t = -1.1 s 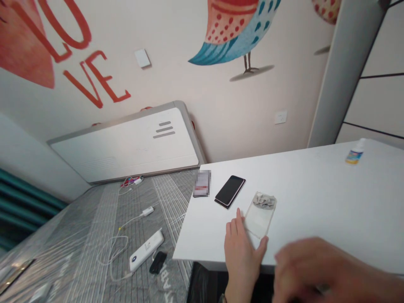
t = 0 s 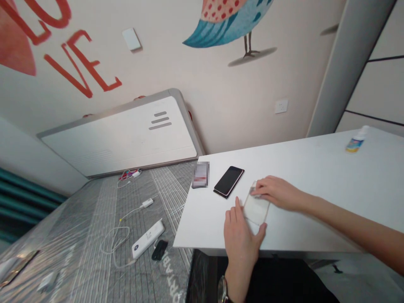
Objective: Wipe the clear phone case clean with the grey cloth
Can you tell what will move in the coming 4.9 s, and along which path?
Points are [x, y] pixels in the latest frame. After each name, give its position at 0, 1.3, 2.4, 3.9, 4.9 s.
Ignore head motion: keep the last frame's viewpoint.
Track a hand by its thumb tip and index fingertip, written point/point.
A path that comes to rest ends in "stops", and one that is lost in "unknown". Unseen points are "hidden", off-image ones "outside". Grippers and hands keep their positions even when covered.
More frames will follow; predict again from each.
grey cloth: [256, 193] [258, 185] [256, 199] [254, 204] [252, 212]
right hand: [258, 199]/[251, 201] [259, 196]/[254, 199] [250, 244]/[233, 221] [257, 201]/[255, 204] [258, 201]/[252, 206]

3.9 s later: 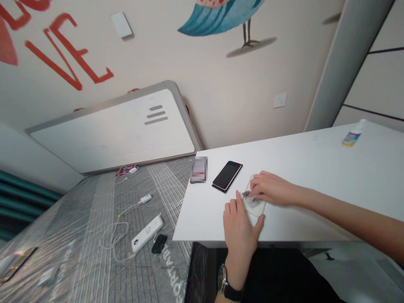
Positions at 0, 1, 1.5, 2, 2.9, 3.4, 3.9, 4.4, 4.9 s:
grey cloth: [252, 199] [250, 207] [249, 204] [251, 198] [251, 195] [251, 199] [258, 184] [250, 189] [251, 199]

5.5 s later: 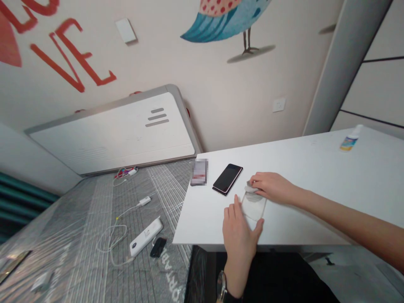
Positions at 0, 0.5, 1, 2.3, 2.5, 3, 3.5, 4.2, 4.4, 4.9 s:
grey cloth: [252, 189] [249, 198] [251, 207] [268, 185] [250, 208] [252, 208] [253, 199] [254, 189] [251, 206] [256, 197]
right hand: [255, 192]/[254, 191] [252, 195]/[253, 194] [256, 195]/[248, 197] [268, 186]/[261, 183] [258, 207]/[247, 209] [261, 202]/[256, 208] [255, 197]/[249, 198] [253, 196]/[250, 200] [255, 196]/[251, 201] [258, 195]/[254, 200]

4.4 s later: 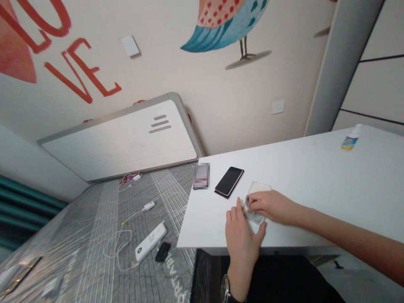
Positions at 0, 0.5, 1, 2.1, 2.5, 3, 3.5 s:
grey cloth: [253, 210] [258, 200] [259, 193] [254, 211] [256, 196] [252, 204] [252, 209]

